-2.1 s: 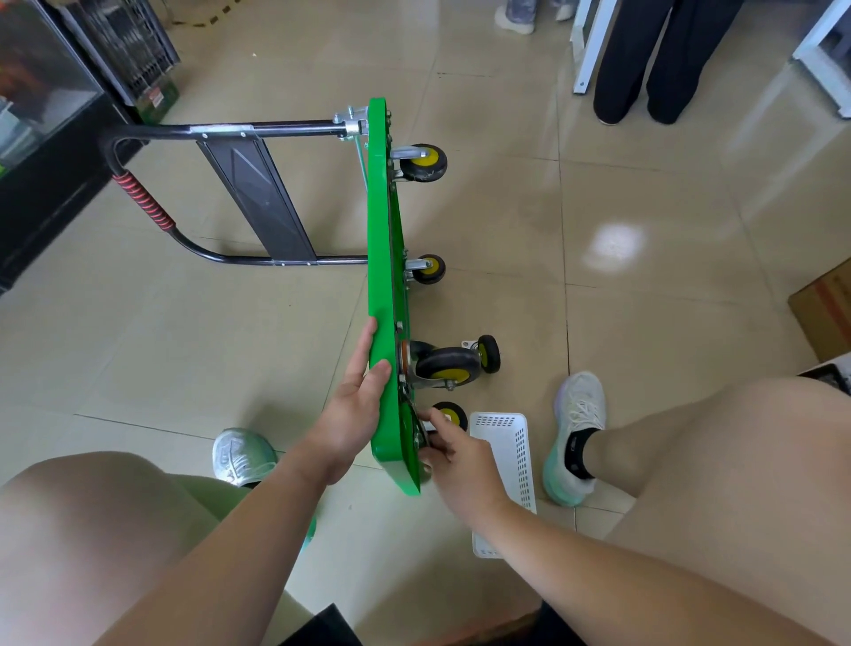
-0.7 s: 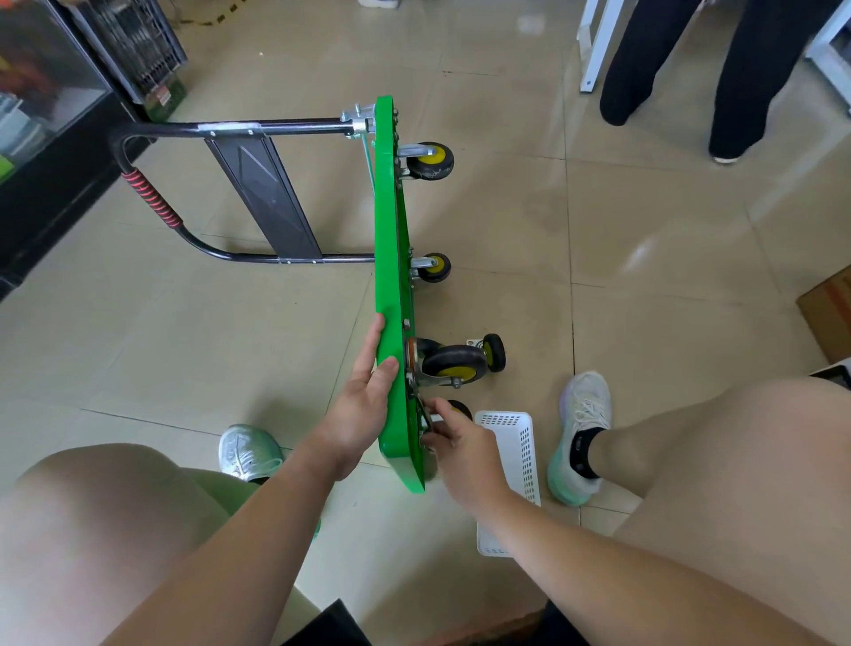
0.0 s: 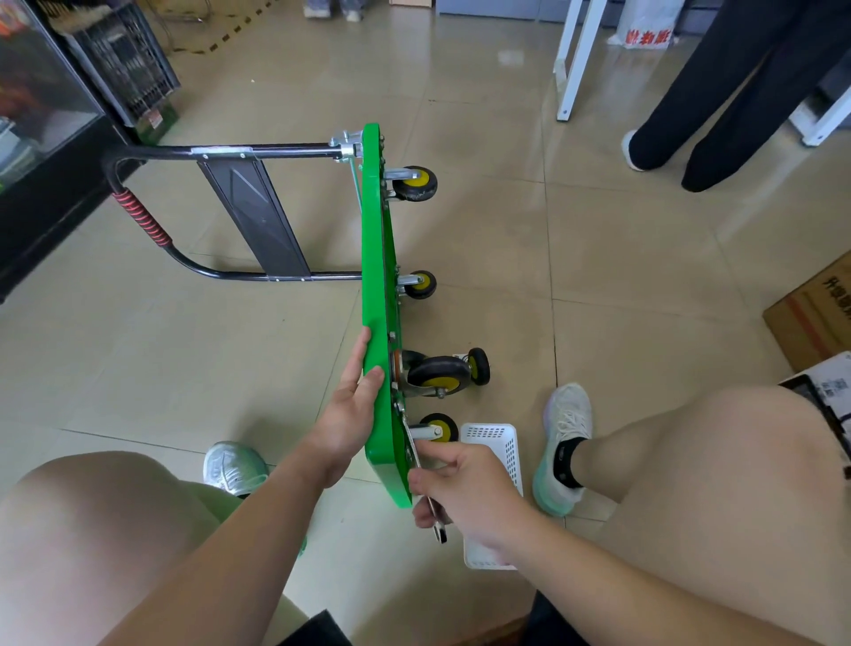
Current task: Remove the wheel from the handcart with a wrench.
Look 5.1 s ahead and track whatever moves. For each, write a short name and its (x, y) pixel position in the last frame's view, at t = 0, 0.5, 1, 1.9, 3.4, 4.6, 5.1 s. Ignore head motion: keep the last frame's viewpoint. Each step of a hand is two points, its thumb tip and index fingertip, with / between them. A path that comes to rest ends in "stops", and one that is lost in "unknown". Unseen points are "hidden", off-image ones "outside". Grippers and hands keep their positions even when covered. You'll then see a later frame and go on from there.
silver metal wrench: (420, 472) (407, 440) (414, 437) (410, 450) stops
right hand: (413, 477)/(402, 443) (398, 437)/(391, 419) (412, 452)/(403, 421) (400, 448)/(393, 448) (406, 468)/(400, 428) (404, 469)/(402, 428) (409, 463)/(400, 426)

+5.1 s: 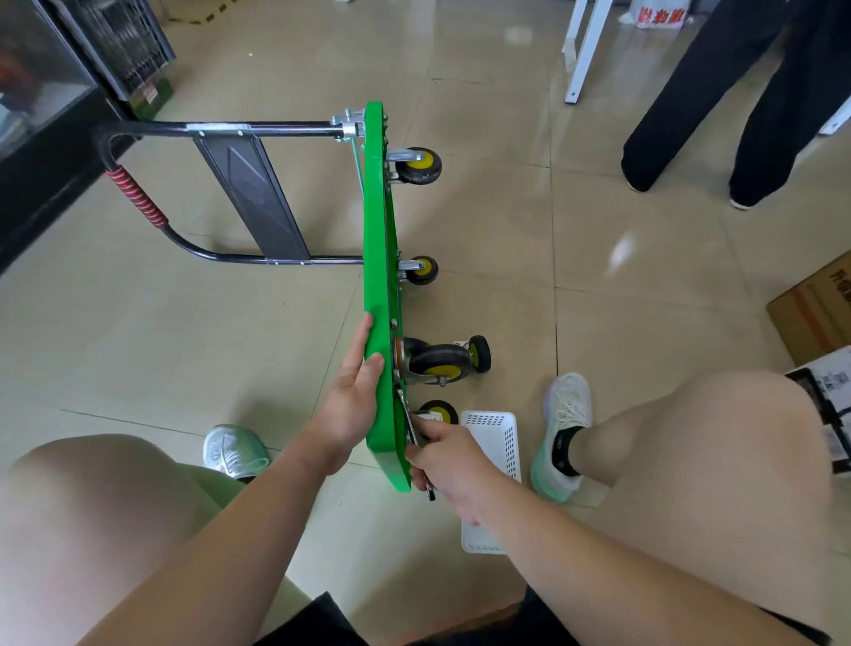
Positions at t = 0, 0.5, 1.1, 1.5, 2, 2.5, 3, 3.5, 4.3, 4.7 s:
silver metal wrench: (414, 440) (413, 448) (414, 447) (409, 450) (408, 453) (412, 449) (410, 453) (412, 453) (409, 445) (426, 458)
right hand: (410, 451)/(401, 414) (406, 465)/(401, 421) (406, 463)/(403, 422) (400, 472)/(399, 416) (405, 465)/(402, 410) (407, 463)/(403, 412) (403, 472)/(402, 414) (409, 468)/(403, 415) (411, 464)/(404, 412) (426, 474)/(412, 433)

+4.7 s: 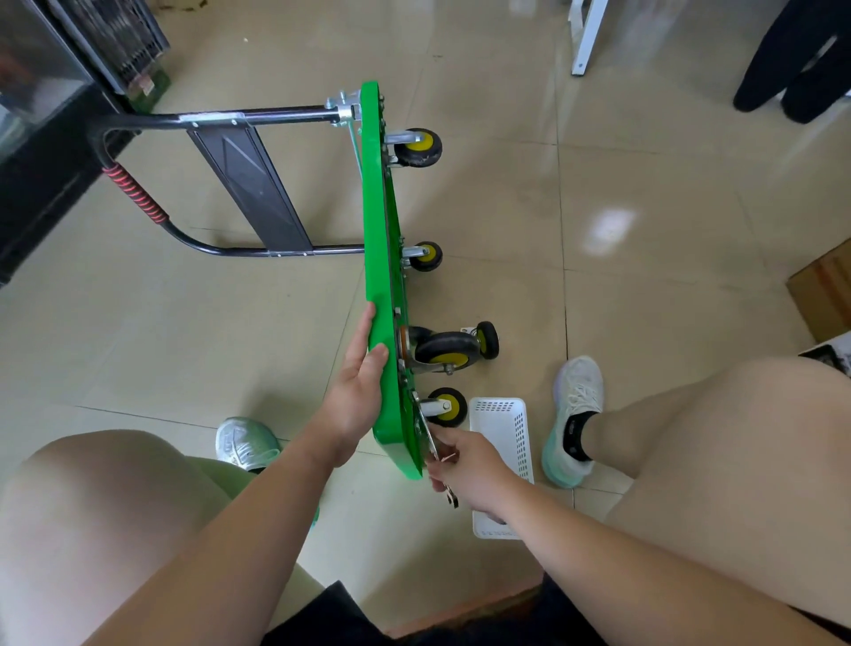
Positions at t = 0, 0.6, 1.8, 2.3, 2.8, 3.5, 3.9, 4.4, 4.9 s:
silver metal wrench: (433, 448) (424, 440) (415, 432) (421, 442) (422, 436) (438, 440) (422, 428) (421, 435) (422, 435)
right hand: (433, 463)/(419, 423) (417, 454)/(402, 433) (408, 455)/(388, 422) (416, 465)/(407, 416) (422, 463)/(410, 413) (436, 467)/(421, 446) (416, 442)/(406, 445) (411, 454)/(399, 428) (421, 457)/(414, 422)

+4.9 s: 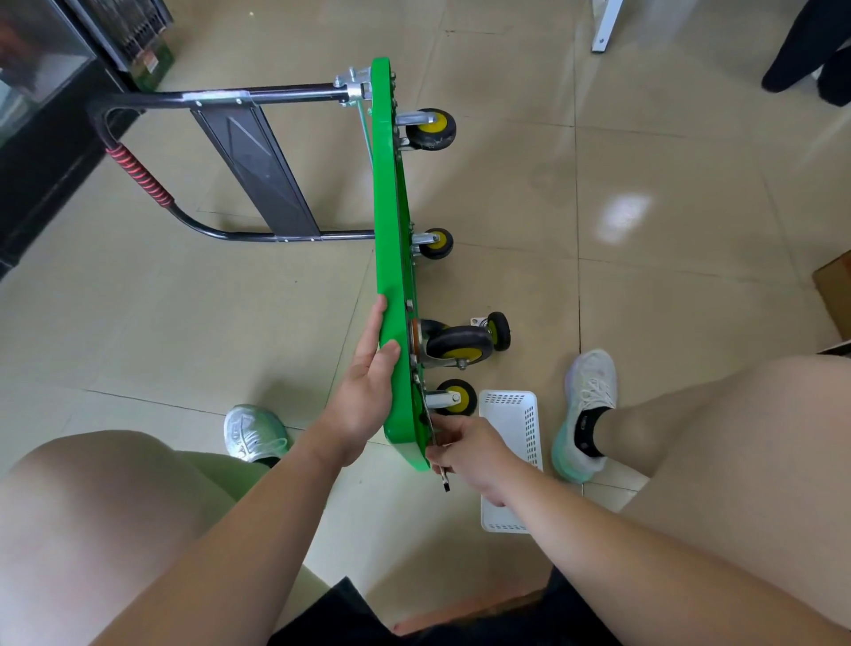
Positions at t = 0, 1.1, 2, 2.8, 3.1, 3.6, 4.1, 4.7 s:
right hand: (431, 454)/(424, 418) (428, 441)/(421, 444) (427, 452)/(417, 422) (432, 452)/(424, 447) (422, 433)/(415, 437) (424, 453)/(417, 429) (438, 453)/(430, 431) (427, 448)/(420, 446)

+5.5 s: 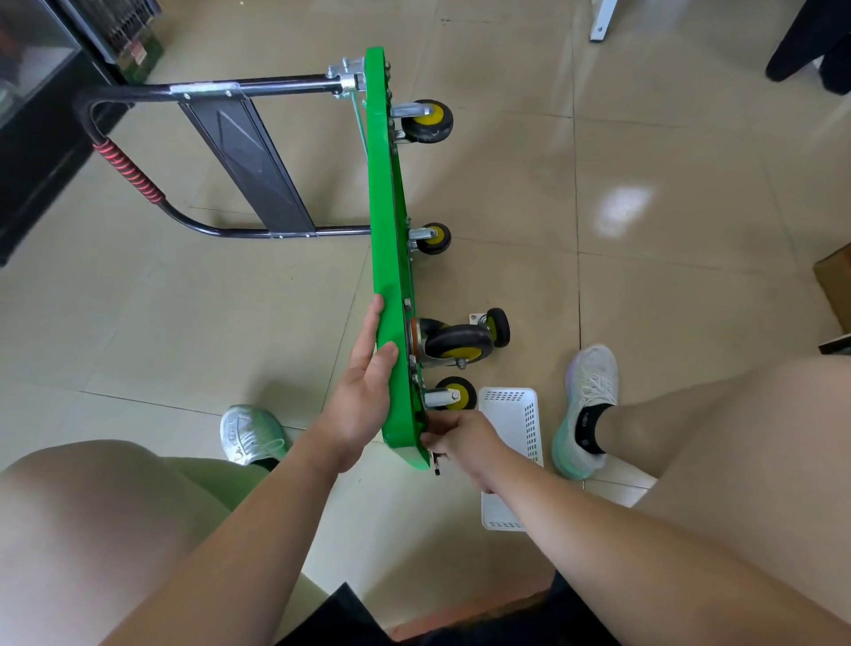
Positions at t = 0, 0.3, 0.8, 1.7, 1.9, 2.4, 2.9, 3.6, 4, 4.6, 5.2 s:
silver metal wrench: (427, 422) (434, 422) (434, 442) (426, 420) (434, 415) (438, 444) (430, 440) (438, 419) (437, 443) (431, 438) (435, 416)
right hand: (423, 445)/(414, 419) (431, 444)/(424, 418) (424, 450)/(418, 449) (422, 441)/(415, 419) (434, 435)/(424, 415) (429, 453)/(426, 447) (426, 448)/(420, 434) (436, 438)/(430, 414) (428, 453)/(425, 442) (423, 446)/(418, 433) (433, 436)/(424, 420)

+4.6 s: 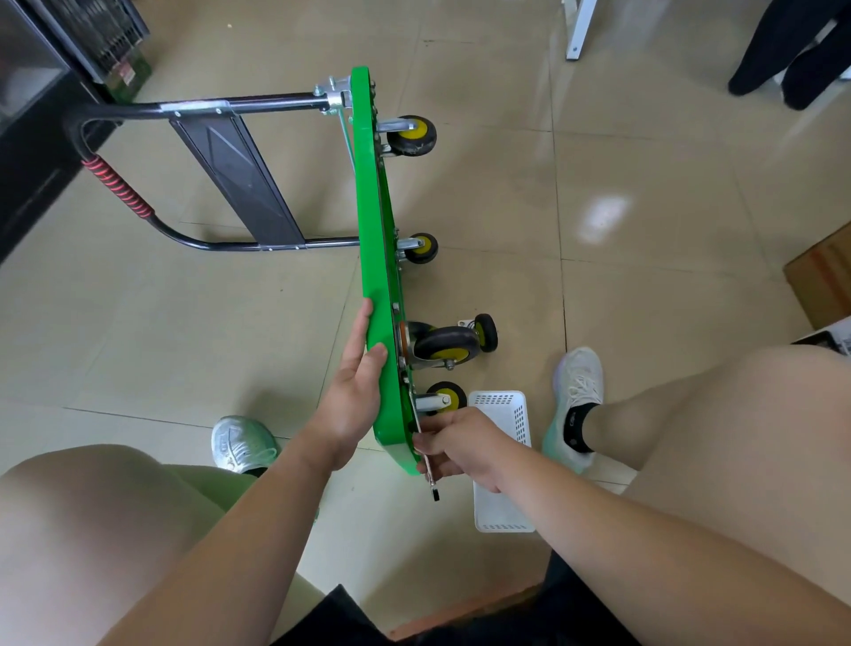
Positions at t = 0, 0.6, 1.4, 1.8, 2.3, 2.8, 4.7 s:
silver metal wrench: (422, 438) (426, 417) (423, 432) (422, 429) (428, 410) (428, 441) (505, 408)
right hand: (414, 446)/(410, 434) (424, 437)/(415, 421) (416, 437)/(413, 437) (418, 440)/(412, 427) (430, 435)/(418, 421) (421, 445)/(420, 443) (497, 409)/(497, 413)

